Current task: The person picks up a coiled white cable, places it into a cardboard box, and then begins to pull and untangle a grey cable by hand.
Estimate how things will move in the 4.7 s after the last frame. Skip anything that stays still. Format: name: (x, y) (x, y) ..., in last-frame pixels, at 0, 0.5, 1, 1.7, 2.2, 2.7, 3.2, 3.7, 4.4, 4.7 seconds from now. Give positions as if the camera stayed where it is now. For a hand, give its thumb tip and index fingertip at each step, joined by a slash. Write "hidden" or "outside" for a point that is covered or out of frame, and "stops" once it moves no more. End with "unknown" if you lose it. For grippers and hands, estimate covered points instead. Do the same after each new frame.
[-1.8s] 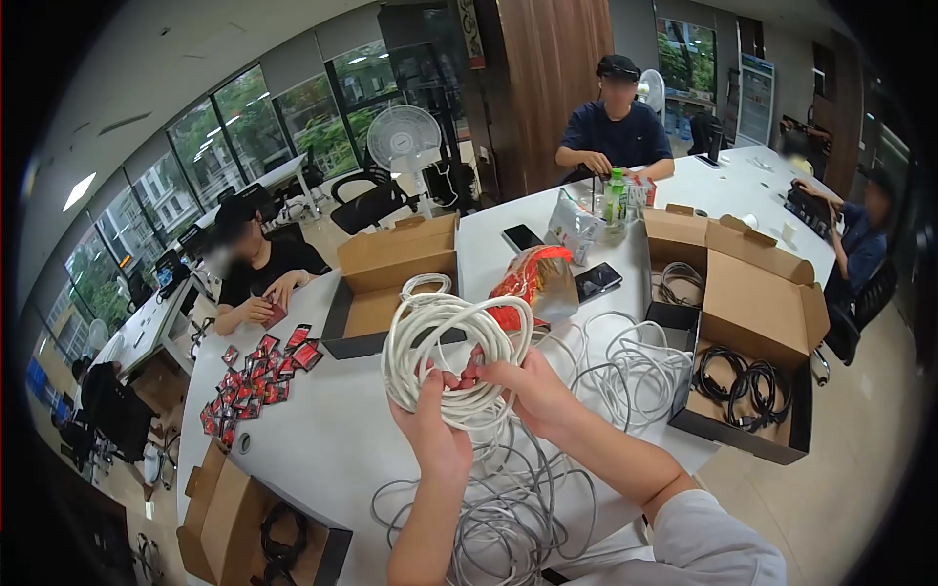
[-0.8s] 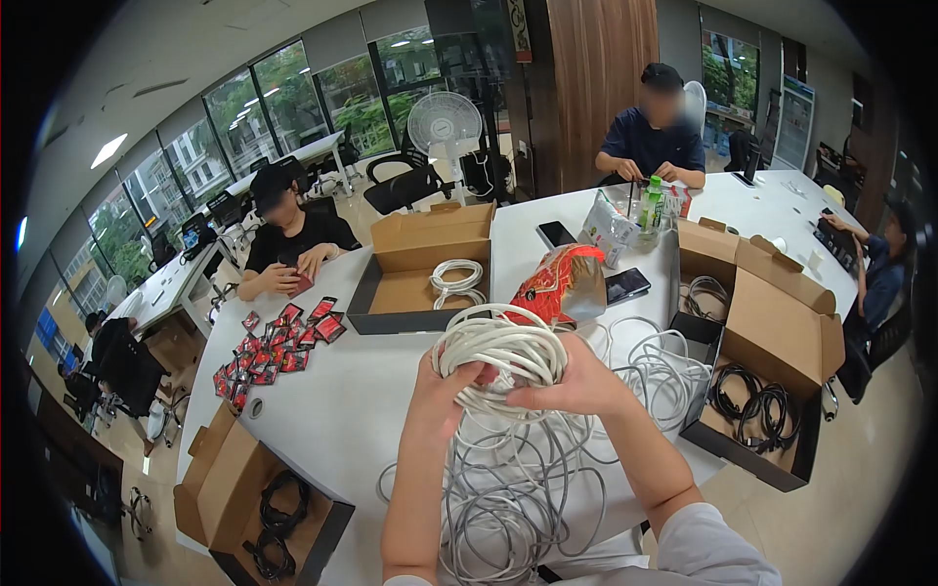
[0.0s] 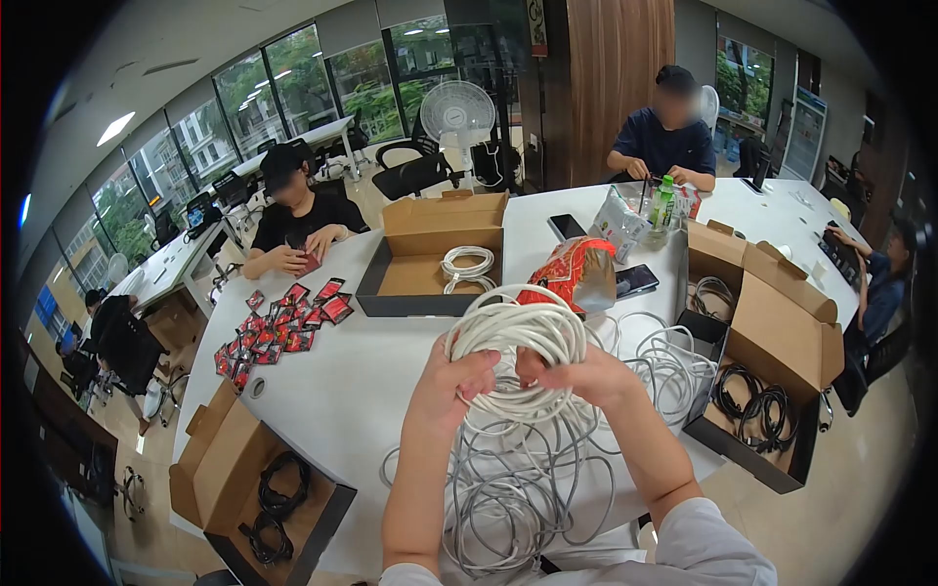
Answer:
coiled white cable: (517, 352) (508, 329) (530, 334) (483, 319) (497, 320) (509, 324) (530, 319) (528, 314) (546, 316) (526, 316)
left hand: (495, 356)/(492, 334) (500, 341)/(486, 322) (525, 362)/(513, 350) (476, 331)/(459, 311) (486, 338)/(479, 316) (487, 334)/(481, 336) (507, 351)/(484, 313) (477, 324)/(455, 297) (517, 335)/(493, 304) (476, 330)/(445, 298)
right hand: (541, 388)/(536, 369) (525, 333)/(530, 308) (532, 330)/(536, 295) (532, 340)/(524, 305) (542, 334)/(536, 310) (553, 337)/(551, 310) (575, 329)/(571, 310) (595, 332)/(591, 305) (593, 339)/(592, 308) (598, 341)/(603, 314)

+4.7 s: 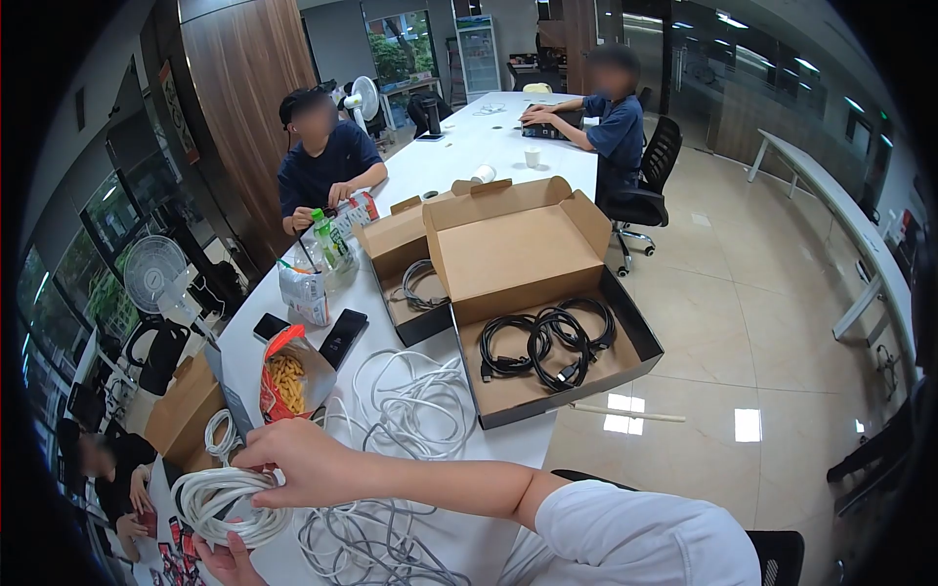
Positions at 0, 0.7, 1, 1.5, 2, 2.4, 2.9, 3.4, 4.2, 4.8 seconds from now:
coiled white cable: (230, 505) (232, 506) (240, 503) (228, 509) (230, 508) (229, 499) (228, 481) (195, 473) (199, 473) (183, 472)
left hand: (226, 531)/(198, 517) (227, 528)/(194, 521) (246, 530)/(205, 510) (225, 535)/(195, 522) (235, 536)/(207, 520) (231, 529)/(211, 517) (211, 504)/(213, 496) (177, 483)/(186, 480) (188, 482)/(189, 484) (175, 474)/(162, 474)
right hand: (267, 504)/(252, 478) (275, 501)/(247, 470) (276, 496)/(254, 465) (264, 505)/(240, 469) (258, 503)/(236, 469) (255, 492)/(239, 462) (245, 476)/(250, 461) (198, 463)/(206, 465) (200, 461)/(212, 459) (160, 432)/(176, 419)

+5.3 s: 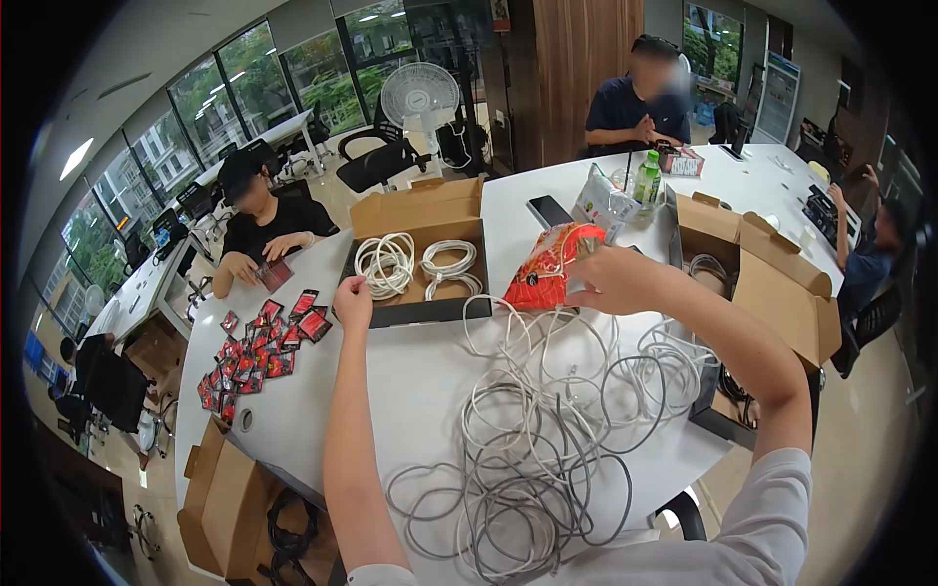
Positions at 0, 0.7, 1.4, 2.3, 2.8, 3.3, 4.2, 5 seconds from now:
coiled white cable: (385, 265) (384, 265) (404, 252) (385, 271) (407, 258) (422, 243) (457, 383) (471, 333)
tangled grey cable: (520, 476) (525, 451) (538, 451) (541, 444) (538, 438) (539, 438) (512, 503) (512, 503)
left hand: (363, 283)/(362, 280) (409, 288)/(389, 271) (392, 245)/(399, 246) (366, 269)/(354, 274) (396, 255)/(383, 267) (405, 242)/(409, 238) (443, 430)/(458, 403) (418, 360)/(429, 347)
right hand: (573, 300)/(575, 283) (577, 434)/(563, 424) (575, 425)/(562, 419) (575, 423)/(561, 419) (572, 425)/(560, 419) (574, 422)/(561, 418) (475, 395)/(455, 357) (490, 312)/(489, 304)

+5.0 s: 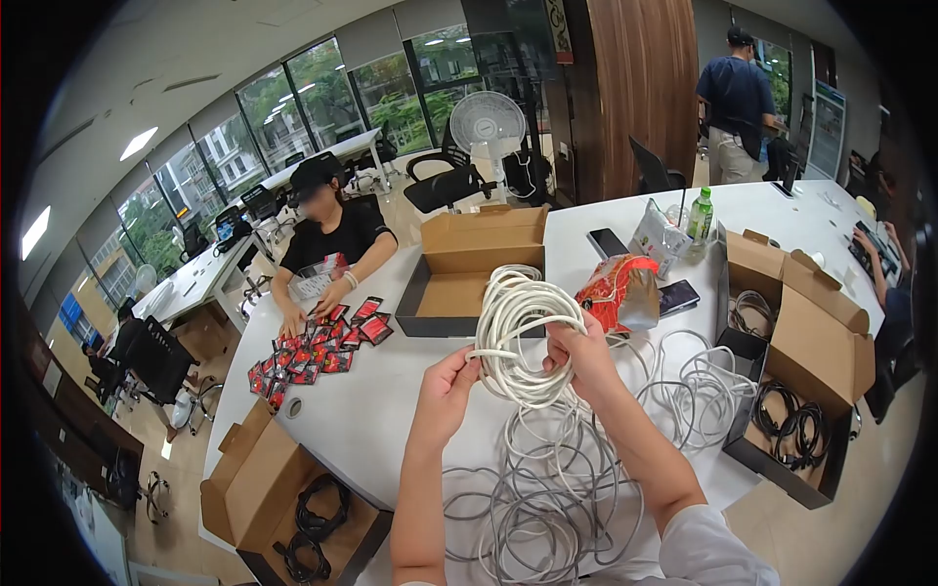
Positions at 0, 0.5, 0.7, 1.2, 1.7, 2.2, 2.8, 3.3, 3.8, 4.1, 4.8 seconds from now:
coiled white cable: (529, 340) (555, 321) (545, 333) (554, 327) (517, 359) (519, 403) (531, 388) (503, 365) (510, 361) (517, 359) (518, 376)
left hand: (480, 359)/(490, 350) (500, 380)/(498, 369) (531, 419)/(522, 403) (515, 423)/(506, 412) (513, 385)/(472, 358) (496, 396)/(486, 371) (512, 381)/(512, 373) (474, 364)/(478, 358) (494, 377)/(462, 321) (488, 383)/(463, 319) (509, 390)/(512, 377)
right hand: (548, 324)/(548, 316) (577, 305)/(578, 303) (570, 310)/(568, 307) (578, 302)/(574, 302) (548, 354)/(540, 337) (535, 386)/(530, 370) (538, 368)/(533, 334) (522, 363)/(523, 324) (527, 343)/(521, 338) (542, 338)/(535, 331) (546, 354)/(537, 339)

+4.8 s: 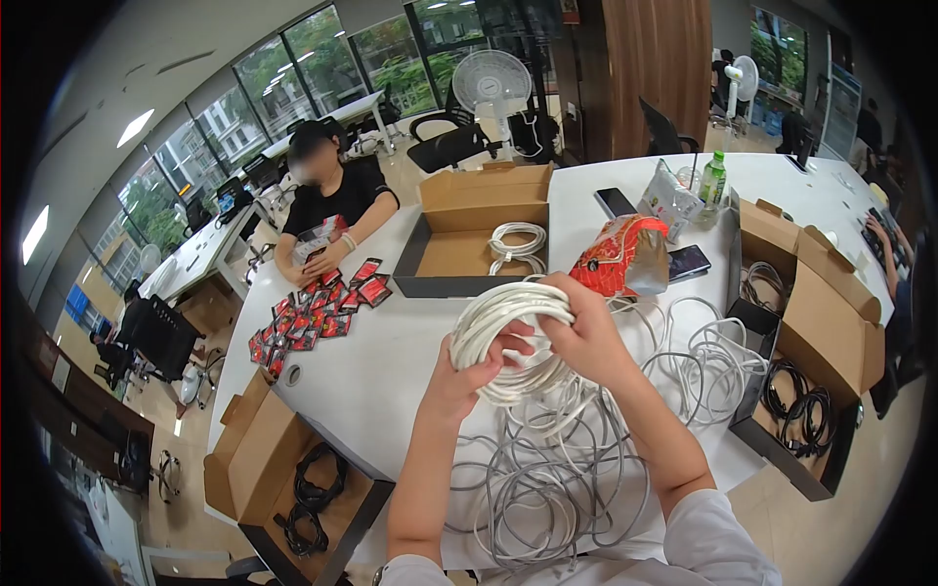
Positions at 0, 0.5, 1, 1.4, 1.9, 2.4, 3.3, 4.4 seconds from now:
coiled white cable: (513, 341) (506, 337) (451, 317) (435, 312) (466, 330) (472, 322) (505, 338) (514, 354)
left hand: (501, 357)/(506, 342) (486, 341)/(486, 346) (412, 322)/(414, 332) (386, 324)/(384, 341) (408, 331)/(403, 347) (432, 323)/(432, 337) (484, 341)/(489, 343) (490, 375)/(469, 363)
right hand: (545, 317)/(535, 300) (528, 314)/(525, 302) (528, 341)/(541, 258) (516, 392)/(507, 341) (535, 343)/(526, 347) (550, 323)/(525, 302) (510, 334)/(520, 284) (569, 283)/(521, 307)

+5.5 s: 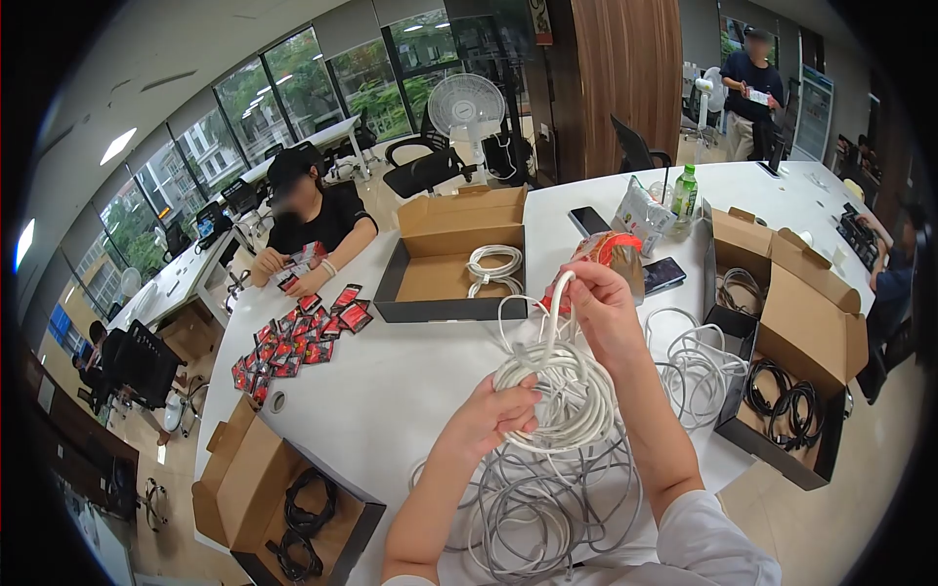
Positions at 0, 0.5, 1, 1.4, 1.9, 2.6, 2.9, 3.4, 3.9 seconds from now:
coiled white cable: (557, 393) (545, 394) (538, 402) (520, 398) (508, 386) (508, 367) (507, 378) (502, 387) (502, 385)
left hand: (536, 395)/(526, 387) (527, 386)/(526, 379) (528, 394)/(532, 388) (517, 385)/(516, 384) (515, 367)/(519, 373) (495, 352)/(506, 328) (489, 352)/(507, 332) (512, 397)/(506, 329) (503, 395)/(512, 339)
right hand: (573, 282)/(560, 269) (541, 356)/(529, 360) (544, 391)/(535, 375) (528, 388)/(522, 355) (517, 372)/(502, 327) (507, 362)/(524, 305) (514, 368)/(485, 319) (513, 376)/(489, 358) (505, 394)/(503, 309)

